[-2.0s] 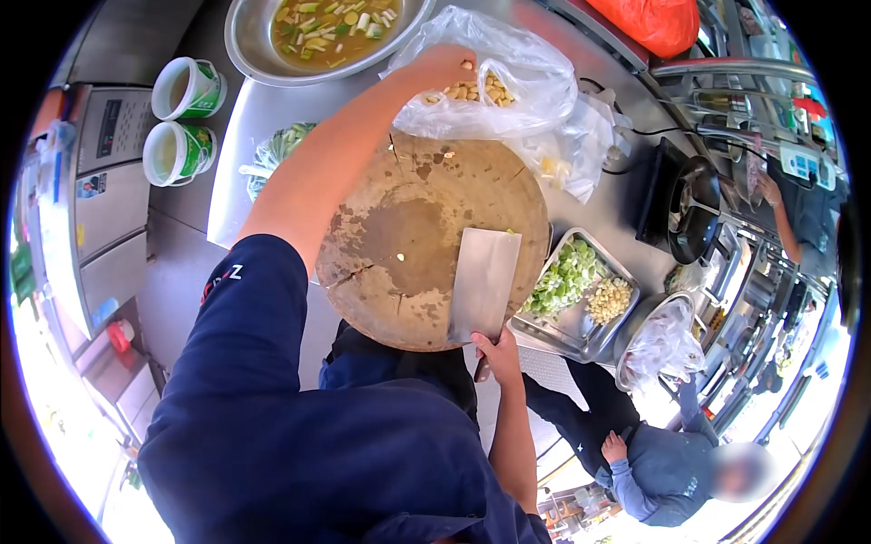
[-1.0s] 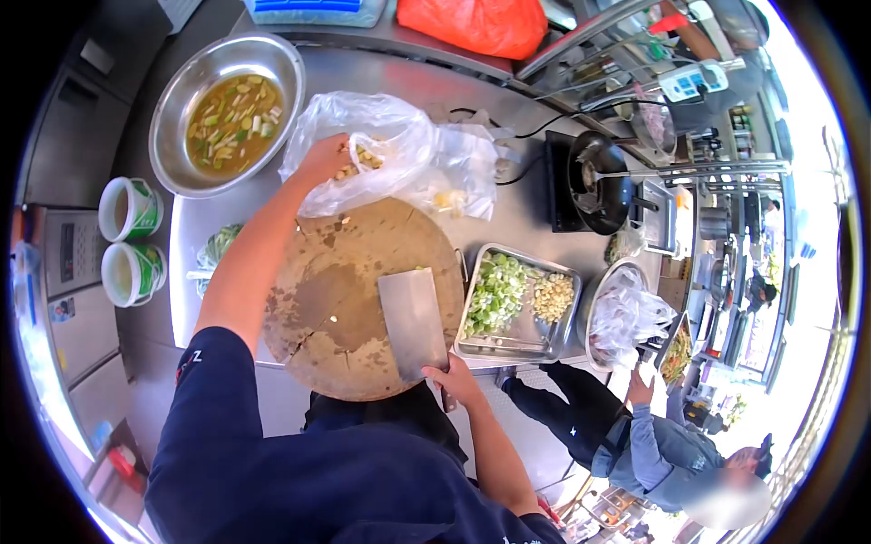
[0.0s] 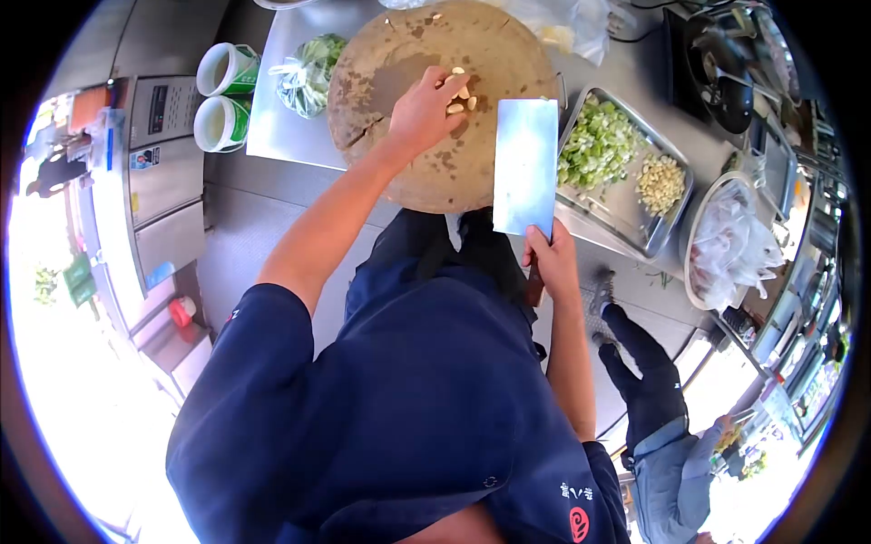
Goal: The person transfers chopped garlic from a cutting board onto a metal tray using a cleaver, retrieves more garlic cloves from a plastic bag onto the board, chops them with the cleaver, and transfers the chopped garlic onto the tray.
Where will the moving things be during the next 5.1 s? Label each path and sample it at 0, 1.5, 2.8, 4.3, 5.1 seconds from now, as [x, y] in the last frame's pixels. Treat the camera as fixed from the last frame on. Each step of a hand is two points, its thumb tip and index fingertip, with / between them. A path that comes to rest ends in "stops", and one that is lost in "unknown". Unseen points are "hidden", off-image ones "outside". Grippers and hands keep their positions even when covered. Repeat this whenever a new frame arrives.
steel cleaver with wooden handle: [525, 170] [499, 144] [499, 143] [474, 141] [457, 140]
handful of garlic cloves: [461, 95] [468, 97] [473, 81] [452, 102] [459, 97]
left hand: [462, 116]/[465, 79] [462, 104]/[466, 88] [465, 74]/[469, 67] [436, 114]/[439, 95] [426, 112]/[429, 103]
right hand: [530, 227]/[529, 233] [499, 212]/[510, 200] [494, 209]/[503, 203] [481, 210]/[489, 196] [468, 210]/[475, 201]

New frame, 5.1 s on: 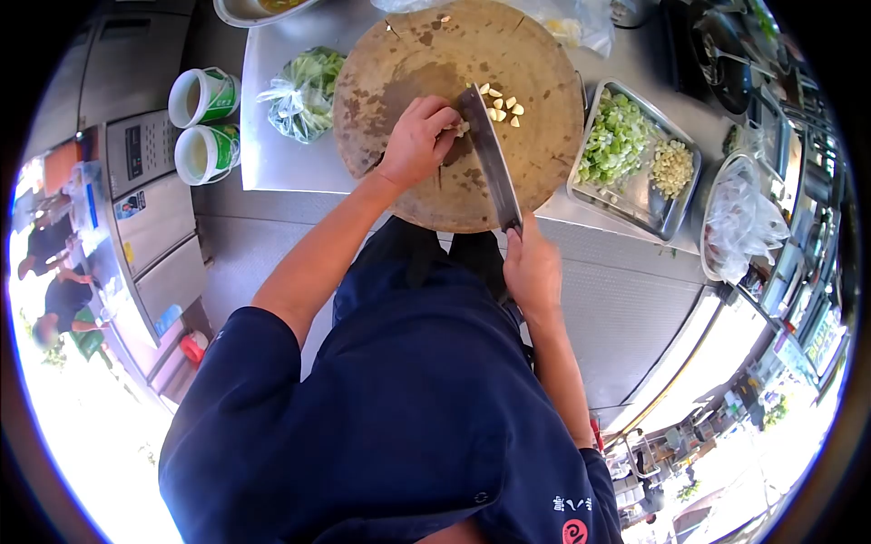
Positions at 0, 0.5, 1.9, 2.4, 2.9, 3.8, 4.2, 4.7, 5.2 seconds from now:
steel cleaver with wooden handle: [491, 160] [491, 173] [469, 172] [462, 165] [458, 164] [501, 158] [578, 179] [521, 168] [665, 218]
handful of garlic cloves: [487, 113] [493, 110] [483, 114] [483, 114] [483, 114] [446, 128] [529, 127] [525, 130] [691, 177]
left hand: [452, 131]/[457, 122] [450, 131]/[455, 124] [429, 130]/[431, 121] [426, 132]/[429, 124] [421, 132]/[423, 123] [431, 134]/[417, 101] [522, 120]/[520, 84] [543, 133]/[534, 100] [696, 175]/[691, 167]
right hand: [513, 233]/[518, 223] [507, 248]/[514, 239] [493, 247]/[500, 235] [497, 240]/[501, 225] [489, 237]/[495, 230] [509, 224]/[514, 224] [558, 223]/[557, 232] [509, 219]/[509, 222] [654, 242]/[653, 251]

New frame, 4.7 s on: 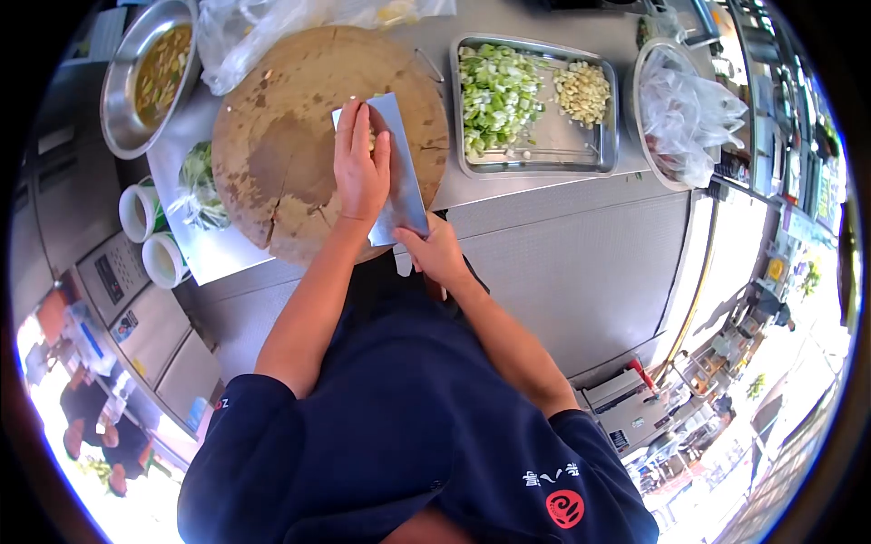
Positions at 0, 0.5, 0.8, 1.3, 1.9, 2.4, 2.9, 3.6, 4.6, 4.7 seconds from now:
steel cleaver with wooden handle: [396, 174] [606, 149] [589, 198] [445, 164] [335, 151] [182, 229] stops
clear plastic bag of peeled garlic: [259, 30] [259, 30] [259, 30] [259, 30] [259, 30] [260, 13] [154, 49] [212, 132] [160, 149] [160, 149]
handful of garlic cloves: [373, 140] [601, 93] hidden hidden hidden hidden hidden hidden hidden hidden
left hand: [389, 134]/[365, 108] [606, 89]/[599, 82] [641, 41]/[622, 58] outside/[391, 18] [246, 80]/[244, 64] [229, 55]/[234, 58] [138, 82]/[140, 67] [234, 136]/[241, 110] [237, 114]/[237, 105] [241, 119]/[240, 108]
right hand: [397, 231]/[403, 232] [579, 184]/[583, 193] [583, 251]/[584, 256] [479, 213]/[481, 209] [426, 197]/[450, 182] outside outside [283, 121]/[284, 115] [258, 106]/[248, 92] [248, 109]/[238, 92]

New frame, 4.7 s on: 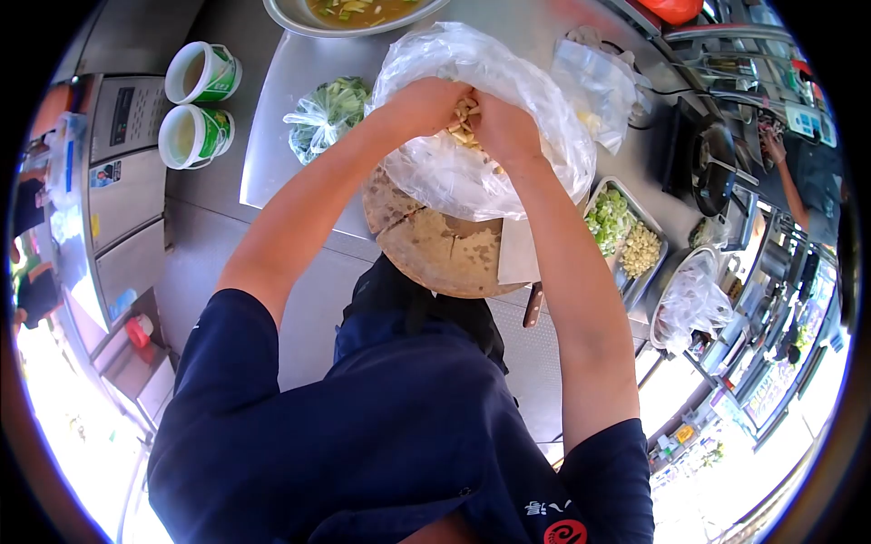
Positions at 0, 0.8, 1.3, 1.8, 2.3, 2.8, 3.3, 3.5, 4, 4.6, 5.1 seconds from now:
steel cleaver with wooden handle: [519, 252] [519, 252] [519, 252] [519, 252] [519, 252] [533, 239] [578, 308] [581, 321] [547, 317] [541, 316] [535, 327]
clear plastic bag of peeled garlic: [479, 129] [479, 129] [479, 132] [543, 72] [533, 70] stops
handful of garlic cloves: hidden hidden hidden hidden hidden [481, 213] [487, 223] [489, 218] [486, 217] [484, 222] [470, 231]
left hand: [455, 115]/[456, 103] [498, 150]/[507, 131] [423, 109]/[414, 85] [474, 17]/[470, 12] [426, 183]/[441, 160] [478, 219]/[483, 187] [488, 229]/[489, 216] [489, 220]/[497, 208] [483, 218]/[486, 213] [479, 224]/[483, 220] [468, 236]/[469, 226]
right hand: [474, 118]/[471, 92] [504, 101]/[482, 94] [544, 163]/[554, 163] [610, 78]/[611, 89] [452, 200]/[460, 193] [537, 280]/[544, 280] [557, 306]/[557, 297] [562, 312]/[566, 305] [538, 316]/[543, 309] [536, 312]/[542, 302] [533, 328]/[538, 321]

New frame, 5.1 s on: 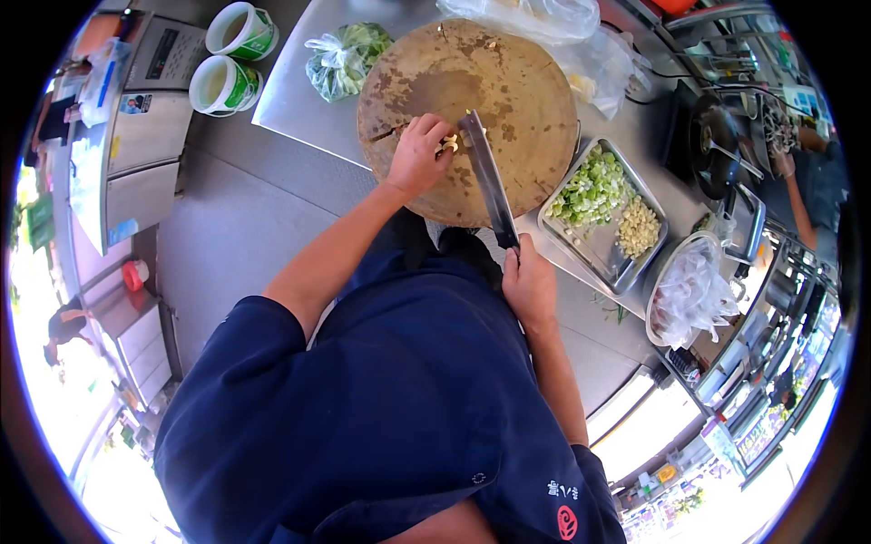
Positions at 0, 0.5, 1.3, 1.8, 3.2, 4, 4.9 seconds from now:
steel cleaver with wooden handle: [491, 181] [465, 171] [480, 175] [477, 172] [512, 186] [512, 202] [606, 316]
handful of garlic cloves: [450, 141] [461, 139] [454, 141] [459, 135] [480, 140] [522, 161] hidden
left hand: [448, 148]/[449, 135] [443, 146]/[447, 140] [431, 147]/[435, 139] [451, 138]/[453, 133] [458, 142]/[452, 114] [539, 160]/[539, 132] [699, 223]/[689, 229]
right hand: [509, 251]/[515, 246] [479, 242]/[488, 237] [490, 245]/[497, 238] [492, 246]/[501, 239] [503, 241]/[506, 246] [486, 242]/[483, 240] [579, 344]/[574, 348]

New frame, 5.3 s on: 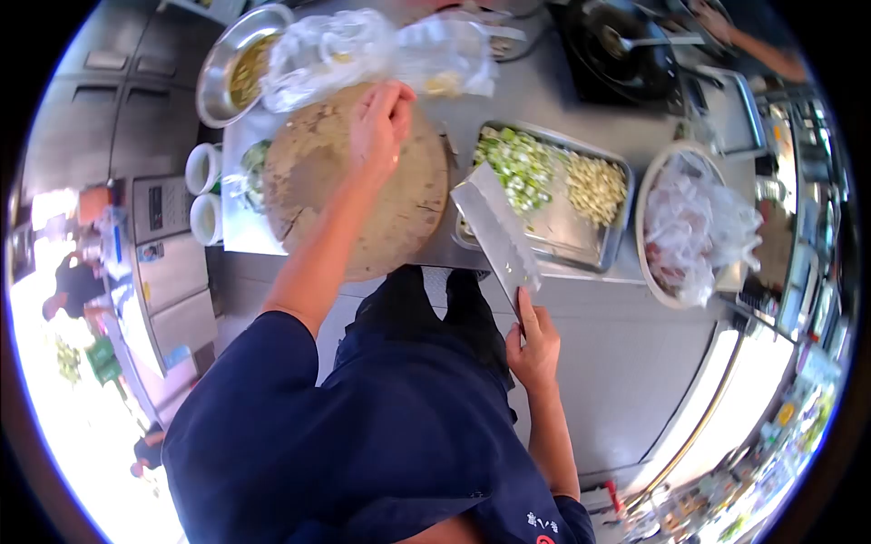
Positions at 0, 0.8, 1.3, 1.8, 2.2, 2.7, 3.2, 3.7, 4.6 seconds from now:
steel cleaver with wooden handle: [497, 235] [372, 176] [376, 178] [376, 179] [373, 177] [379, 172] [367, 180] stops
left hand: [396, 81]/[413, 99] [228, 185]/[224, 178] [249, 194]/[241, 174] [249, 192]/[239, 172] [240, 246]/[226, 226] [215, 285]/[201, 271] [196, 263]/[186, 247] [201, 276]/[193, 257] [194, 267]/[187, 248]
right hand: [516, 326]/[522, 288] [391, 236]/[370, 210] [395, 240]/[374, 208] [396, 242]/[374, 208] [399, 240]/[377, 210] [403, 239]/[382, 209] [399, 138]/[405, 129] [445, 84]/[448, 83] [256, 93]/[261, 59]

